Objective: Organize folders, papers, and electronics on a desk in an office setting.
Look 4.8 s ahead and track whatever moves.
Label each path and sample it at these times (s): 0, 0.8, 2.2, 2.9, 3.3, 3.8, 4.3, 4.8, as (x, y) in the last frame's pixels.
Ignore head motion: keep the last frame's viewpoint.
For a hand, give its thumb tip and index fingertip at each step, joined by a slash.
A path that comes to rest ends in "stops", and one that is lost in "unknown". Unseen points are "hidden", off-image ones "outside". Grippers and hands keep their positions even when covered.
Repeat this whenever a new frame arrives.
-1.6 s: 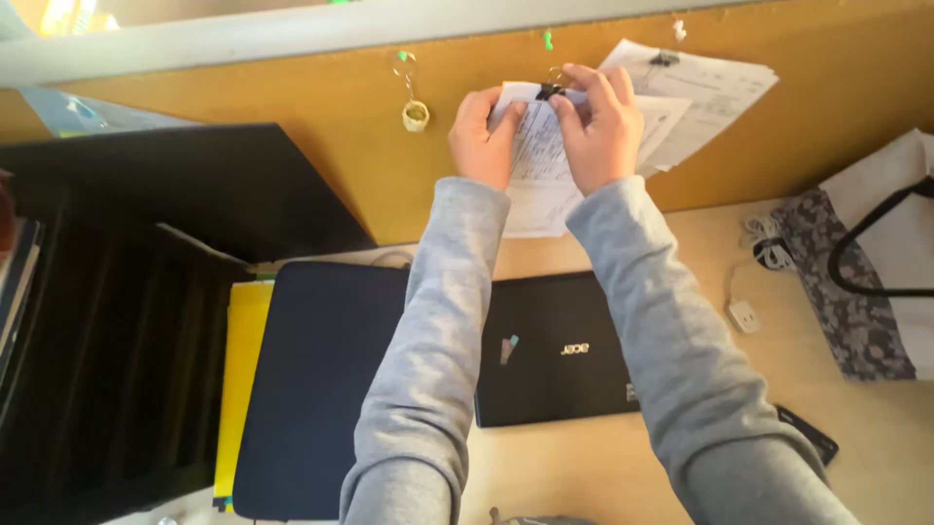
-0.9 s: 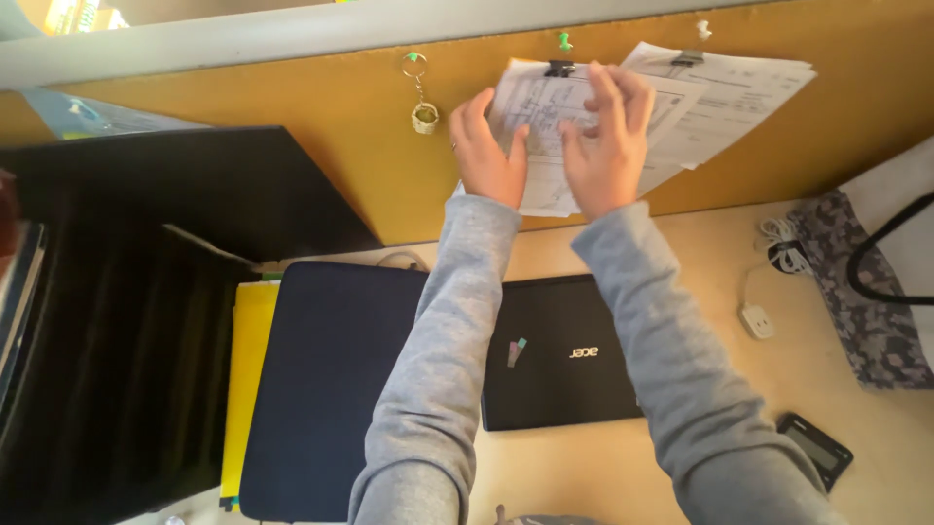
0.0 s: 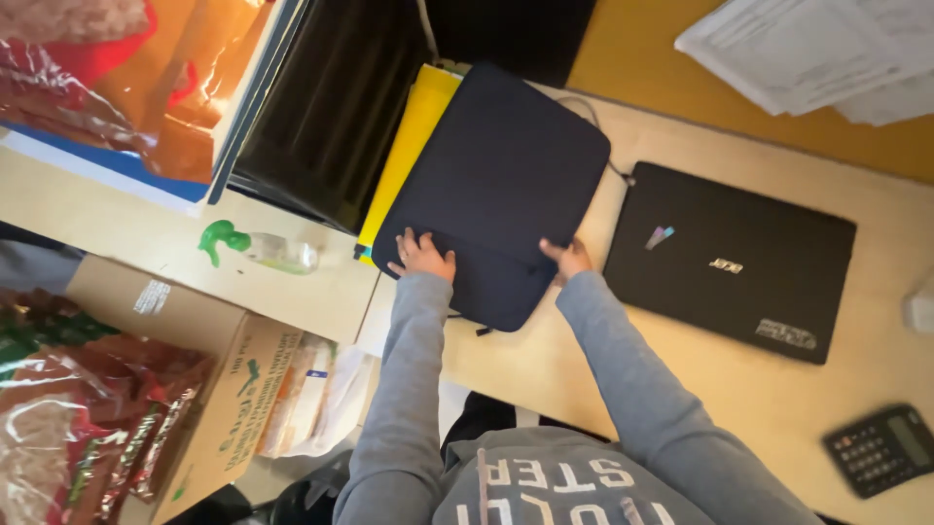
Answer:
dark navy laptop sleeve: (493, 194) (795, 259) (791, 200) (802, 214) stops
yellow folder with papers: (409, 146) (409, 146) (409, 146) (492, 201) (526, 215) (830, 226) (856, 180) (811, 184)
left hand: (451, 252)/(425, 233) (647, 288)/(646, 253) (628, 226)/(608, 202) (524, 308)/(516, 265) (542, 307)/(540, 276) (643, 251)/(638, 225) (631, 209)/(639, 203) (580, 232)/(569, 204)
right hand: (542, 243)/(565, 233) (768, 322)/(753, 306) (727, 277)/(710, 285) (551, 244)/(549, 244) (566, 255)/(572, 239) (729, 283)/(751, 274) (717, 253)/(710, 252) (629, 235)/(620, 248)

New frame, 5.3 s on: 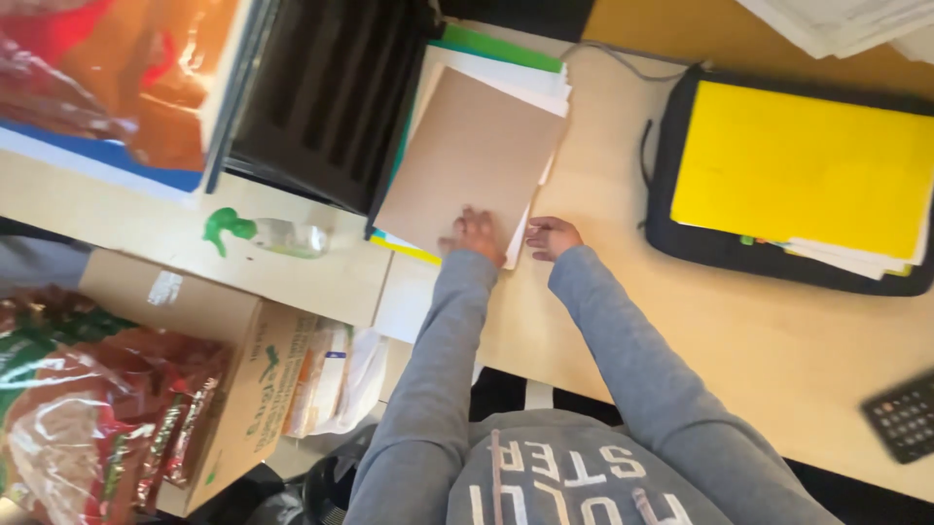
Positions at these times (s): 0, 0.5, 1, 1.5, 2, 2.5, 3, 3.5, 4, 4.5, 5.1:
brown folder: (470, 163) (471, 152) (483, 155) (588, 153) (805, 186) (766, 181) (835, 176) stops
white tabbed folder: hidden hidden hidden (450, 167) (450, 167) (450, 167) (502, 179) (498, 156) (500, 143) stops
black calculator: (905, 419) (905, 419) (905, 419) (905, 419) (905, 419) (905, 419) (905, 419) (905, 419) (905, 419) (905, 419) outside
left hand: (503, 258)/(483, 209) (484, 229)/(493, 193) (503, 240)/(506, 217) (555, 274)/(563, 254) (676, 240)/(695, 214) (633, 244)/(647, 204) (551, 274)/(542, 236) (544, 269)/(548, 228) (564, 259)/(571, 225) (758, 351)/(761, 330) (838, 381)/(848, 364)
right hand: (533, 231)/(530, 220) (532, 233)/(529, 221) (528, 219)/(525, 217) (589, 227)/(599, 211) (762, 240)/(777, 229) (681, 254)/(668, 257) (559, 225)/(565, 222) (544, 205)/(562, 203) (591, 222)/(601, 212) (810, 339)/(835, 337) (924, 388)/outside

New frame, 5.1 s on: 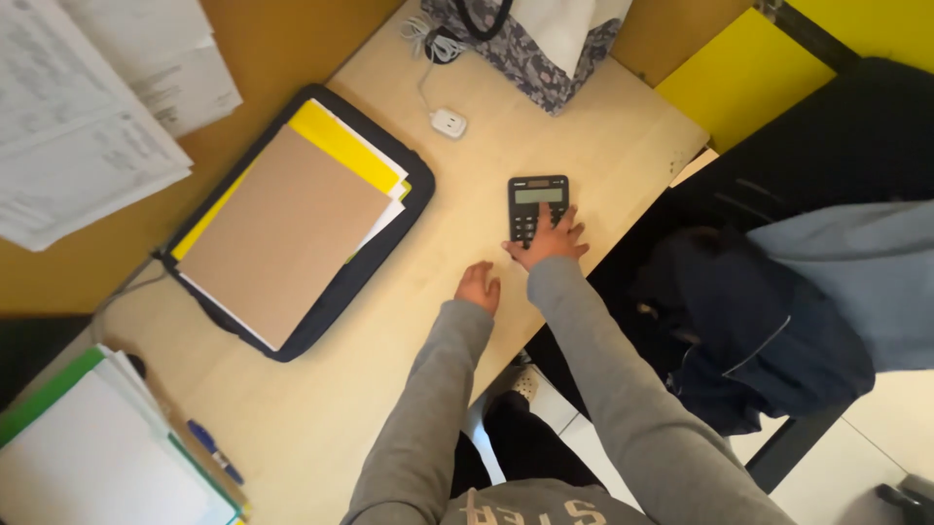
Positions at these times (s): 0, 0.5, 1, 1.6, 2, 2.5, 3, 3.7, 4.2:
black calculator: (539, 210) (512, 187) (362, 199) (270, 247) (265, 251) (265, 251) hidden hidden hidden
left hand: (497, 280)/(489, 262) (476, 242)/(471, 235) (349, 227)/(355, 211) (300, 275)/(298, 264) (338, 286)/(308, 265) (551, 367)/(561, 326) outside outside outside
right hand: (505, 247)/(545, 200) (506, 209)/(535, 174) (402, 182)/(361, 188) (295, 281)/(284, 237) (333, 295)/(315, 262) (553, 388)/(588, 350) outside outside outside

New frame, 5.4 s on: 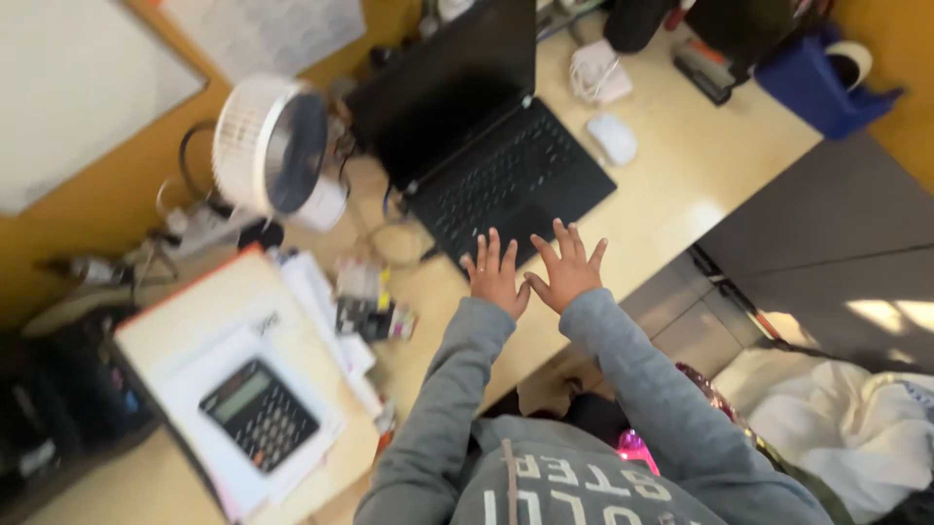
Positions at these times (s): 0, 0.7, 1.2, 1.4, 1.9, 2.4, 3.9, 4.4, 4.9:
red glue stick with white cap: (679, 13) (679, 13) (665, 15) (647, 27) (661, 39) (676, 52) hidden (690, 43) (690, 43)
left hand: (527, 282)/(513, 240) (611, 166)/(603, 138) (656, 65)/(647, 26) (643, 60)/(635, 26) (652, 61)/(649, 45) (655, 72)/(648, 52) outside outside outside
right hand: (527, 275)/(536, 234) (619, 149)/(618, 116) (682, 95)/(683, 56) (696, 85)/(695, 46) (699, 82)/(701, 40) (684, 87)/(686, 47) outside outside outside

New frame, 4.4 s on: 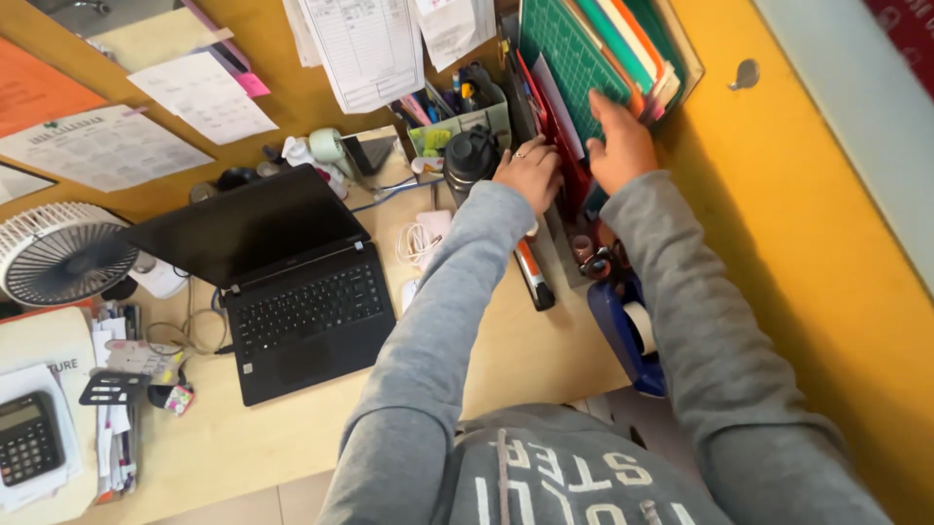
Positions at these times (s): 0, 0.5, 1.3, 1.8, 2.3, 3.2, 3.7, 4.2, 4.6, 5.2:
glossy red envelope: (543, 114) (532, 93) (536, 151) (544, 118) (553, 89) (557, 81) (554, 88) (556, 88) (554, 89) (558, 82)
left hand: (558, 184)/(558, 157) (573, 149)/(568, 124) (511, 123)/(495, 72) (551, 93)/(533, 101) (540, 107)/(535, 96) (560, 105)/(556, 90) (551, 140)/(542, 123) (544, 138)/(548, 123) (542, 132)/(533, 104) (545, 136)/(549, 106)
right hand: (591, 143)/(594, 92) (585, 148)/(586, 100) (583, 144)/(586, 99) (546, 161)/(579, 104) (578, 156)/(571, 125) (566, 128)/(574, 134) stops

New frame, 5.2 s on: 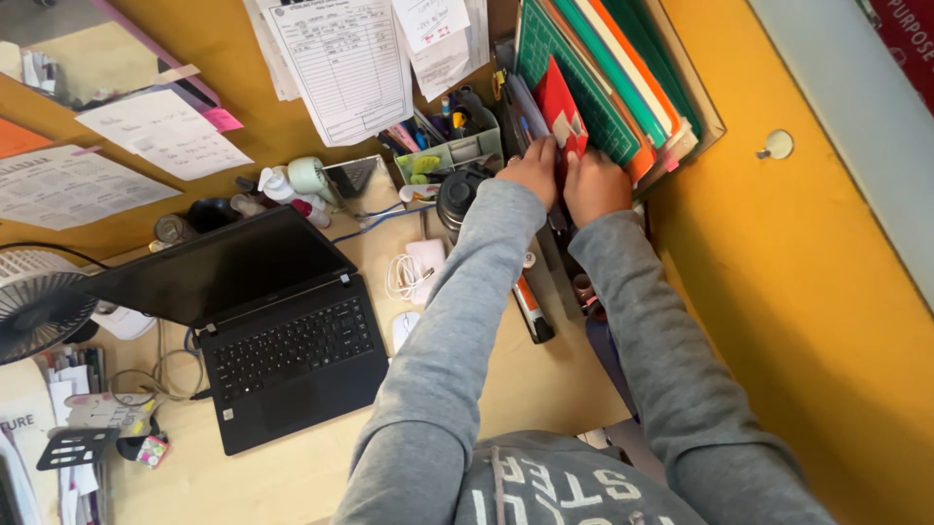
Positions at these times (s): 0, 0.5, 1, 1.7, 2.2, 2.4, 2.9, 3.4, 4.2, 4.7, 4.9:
glossy red envelope: (562, 114) (558, 120) (556, 116) (557, 119) (562, 116) (560, 117) (536, 116) (461, 247) (399, 323) (357, 393) (340, 429)
green cutting mat: (581, 85) (581, 91) (578, 87) (579, 88) (584, 88) (584, 86) (566, 148) stops
left hand: (547, 169)/(551, 136) (550, 173)/(553, 148) (549, 169)/(543, 133) (553, 169)/(544, 154) (549, 170)/(551, 137) (552, 166)/(553, 142) (548, 171)/(499, 114) (444, 262)/(427, 251) (410, 358)/(383, 315) (376, 426)/(358, 379) (380, 429)/(331, 425)
right hand: (569, 155)/(579, 165) (570, 157)/(581, 167) (568, 155)/(580, 168) (568, 156)/(580, 168) (568, 155)/(578, 162) (567, 156)/(578, 164) (569, 120)/(581, 128) (489, 275)/(502, 217) (432, 340)/(416, 341) (379, 426)/(358, 409) (377, 453)/(345, 436)

